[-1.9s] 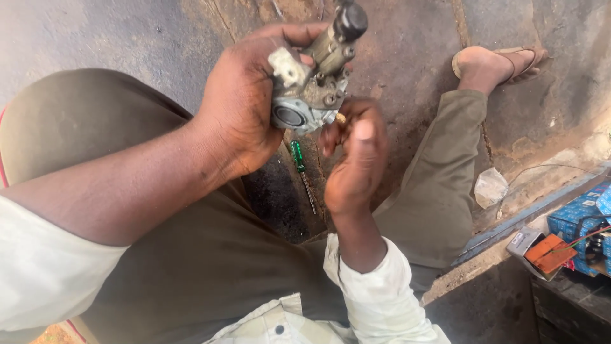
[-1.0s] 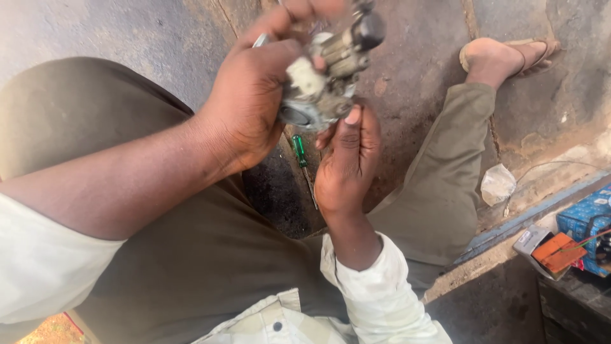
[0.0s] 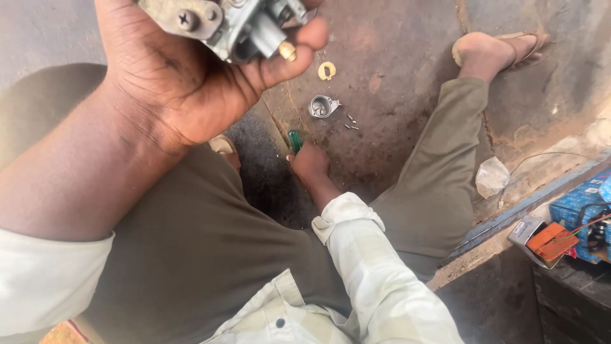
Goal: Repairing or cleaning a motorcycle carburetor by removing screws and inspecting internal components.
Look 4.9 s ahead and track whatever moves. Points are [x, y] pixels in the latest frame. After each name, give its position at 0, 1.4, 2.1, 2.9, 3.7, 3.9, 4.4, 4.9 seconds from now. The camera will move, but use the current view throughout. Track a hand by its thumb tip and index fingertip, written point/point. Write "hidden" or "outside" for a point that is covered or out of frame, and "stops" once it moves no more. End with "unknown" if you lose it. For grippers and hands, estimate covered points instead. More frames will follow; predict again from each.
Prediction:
metal carburetor body: [239, 21] outside outside [266, 10] [276, 14] [268, 5] [335, 85] [382, 128]
green-handled screwdriver: [298, 148] [383, 163] [387, 165] [340, 182] [339, 182] [340, 175] [455, 107] [457, 100]
left hand: outside outside outside outside outside outside [334, 47]/[336, 57] [345, 86]/[355, 71]
right hand: [288, 156]/[306, 146] [396, 200]/[391, 172] [398, 205]/[398, 177] [349, 231]/[356, 198] [355, 234]/[355, 202] [362, 222]/[353, 189] [399, 143]/[396, 125] [378, 158]/[389, 98]

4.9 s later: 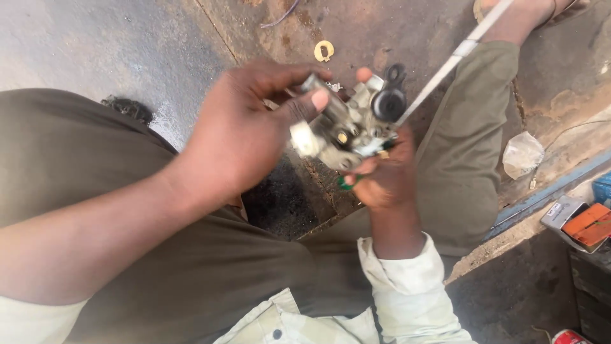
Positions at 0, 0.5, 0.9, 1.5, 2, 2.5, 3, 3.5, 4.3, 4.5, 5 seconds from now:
metal carburetor body: [353, 126] [315, 129] [286, 84] [255, 52] [254, 97] [258, 167] [293, 204] [290, 204] [282, 189] [277, 189] [285, 183]
green-handled screwdriver: [420, 98] [377, 111] [415, 107] [330, 49] [373, 33] [347, 285] [414, 107] [408, 100] [388, 101] [381, 110] [386, 99]
cream plastic float: [324, 51] [324, 51] [324, 51] [324, 51] [341, 12] [347, 52] [358, 125] [353, 118] [333, 95] [324, 95] [313, 83]
small float needle valve: hidden hidden hidden hidden hidden hidden hidden hidden [373, 97] [373, 97] [374, 115]
left hand: [304, 83]/[317, 62] [327, 129]/[322, 111] [251, 38]/[272, 48] outside/[245, 16] [228, 4]/[253, 41] [250, 72]/[279, 80] [327, 139]/[340, 134] [325, 142]/[336, 143] [313, 124]/[317, 119] [304, 117]/[310, 116] [308, 112]/[313, 110]
right hand: [349, 162]/[360, 89] [320, 159]/[333, 100] [391, 100]/[385, 95] [320, 74]/[337, 55] [354, 32]/[342, 18] [482, 139]/[438, 113] [368, 123]/[347, 123] [352, 118]/[337, 119] [385, 110]/[383, 110] [378, 114]/[380, 112] [346, 121]/[348, 118]

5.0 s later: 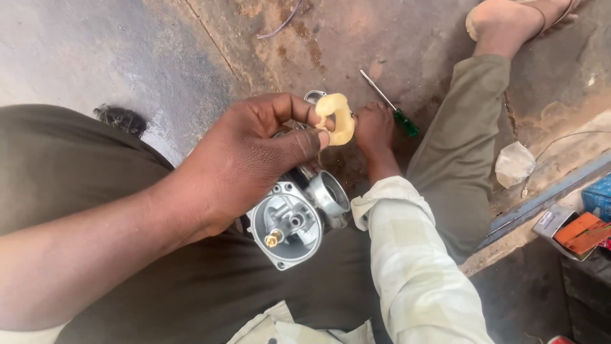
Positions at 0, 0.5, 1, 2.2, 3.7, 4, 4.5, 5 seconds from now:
metal carburetor body: [294, 216] [294, 259] [321, 250] [332, 235] [324, 239] [315, 242] [302, 238] [308, 227]
cream plastic float: [335, 119] [371, 173] [380, 167] [384, 154] [361, 149] [360, 152] [362, 161] [354, 155]
small float needle valve: [398, 144] [397, 165] [397, 187] [363, 171] [349, 166] hidden hidden hidden
left hand: [323, 138]/[329, 133] [347, 204]/[356, 183] [359, 202]/[357, 183] [359, 188]/[357, 167] [359, 189]/[362, 121] [358, 185]/[353, 131] [355, 172]/[334, 155] [347, 147]/[339, 163]
right hand: [354, 118]/[356, 115] [379, 94]/[384, 89] [411, 197]/[418, 177] [379, 177]/[386, 172] [375, 172]/[366, 154] [348, 185]/[384, 135] [374, 189]/[362, 138] [389, 166]/[367, 122]

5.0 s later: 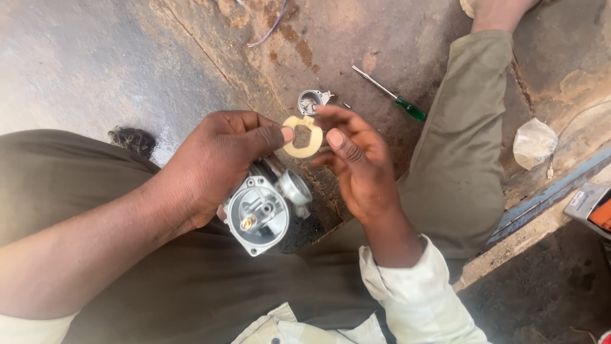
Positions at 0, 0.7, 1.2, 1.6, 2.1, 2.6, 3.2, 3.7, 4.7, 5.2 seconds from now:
metal carburetor body: [264, 205] [267, 203] [277, 184] [285, 166] [287, 167] [286, 166] [286, 158] [285, 161] [302, 164] [305, 161]
cream plastic float: [302, 137] [298, 134] [360, 142] [296, 192] [291, 182] [287, 178] [287, 172] stops
left hand: [289, 129]/[292, 146] [281, 130]/[288, 147] [282, 127]/[287, 139] [266, 115]/[273, 129] [268, 114]/[277, 128] [265, 111]/[276, 125] [263, 106]/[272, 123] [260, 106]/[271, 120] [288, 150]/[296, 110] [291, 142]/[299, 118]
right hand: [333, 143]/[319, 108] [285, 155]/[304, 129] [346, 164]/[379, 131] [280, 213]/[317, 174] [277, 204]/[309, 165] [278, 200]/[305, 164] [280, 192]/[300, 159] [270, 213]/[309, 142] [284, 202]/[337, 122] [283, 202]/[346, 120]

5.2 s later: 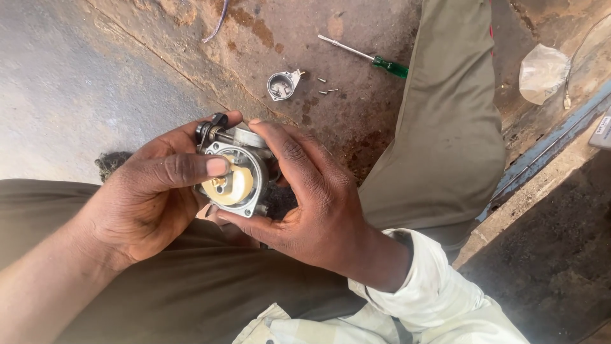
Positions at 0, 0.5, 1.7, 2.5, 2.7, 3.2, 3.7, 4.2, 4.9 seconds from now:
metal carburetor body: [238, 173] [221, 175] [213, 149] [214, 159] [214, 160] [214, 156] [218, 157] [220, 148] [221, 149]
cream plastic float: [230, 184] [209, 187] [203, 165] [212, 175] [212, 174] [213, 170] [218, 173] [225, 163] [226, 161]
thin metal hinge pin: [332, 90] [332, 90] hidden [242, 140] [232, 152] [231, 148] [231, 154] [237, 144] [238, 143]
left hand: [215, 158]/[237, 124] [194, 159]/[234, 122] [176, 133]/[222, 93] [187, 145]/[219, 96] [186, 145]/[219, 94] [188, 142]/[217, 91] [199, 146]/[215, 90] [209, 138]/[202, 86] [201, 126]/[200, 93]
right hand: [218, 223]/[261, 124] [371, 119]/[373, 74] [333, 86]/[344, 82] [260, 162]/[262, 155] [246, 160]/[251, 156] [238, 158]/[243, 147] [233, 161]/[242, 151] [244, 150]/[248, 143] [243, 148]/[247, 139]

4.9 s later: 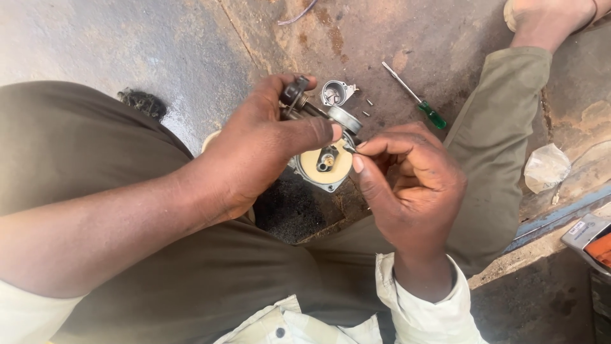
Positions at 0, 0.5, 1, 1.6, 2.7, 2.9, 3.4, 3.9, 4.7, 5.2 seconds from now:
metal carburetor body: [325, 148] [327, 145] [331, 139] [349, 113] [326, 109] [326, 109] [326, 120] [334, 110] [320, 99] [314, 99]
cream plastic float: [326, 161] [329, 157] [338, 156] [366, 134] [347, 119] [346, 119] [336, 134] [348, 124] [346, 130] [336, 133]
left hand: [334, 125]/[314, 86] [318, 118]/[308, 90] [330, 122]/[303, 93] [356, 131]/[342, 72] [332, 91]/[327, 82] [331, 95]/[321, 83] [315, 66]/[326, 98] [326, 76]/[328, 97] [349, 113]/[292, 81] [345, 112]/[292, 82]
right hand: [358, 157]/[366, 151] [368, 151]/[368, 147] [370, 139]/[370, 133] [390, 134]/[372, 102] [383, 156]/[369, 93] [388, 154]/[368, 95] [382, 167]/[367, 124] [365, 165]/[367, 113] [339, 141]/[352, 100] [343, 133]/[349, 99]

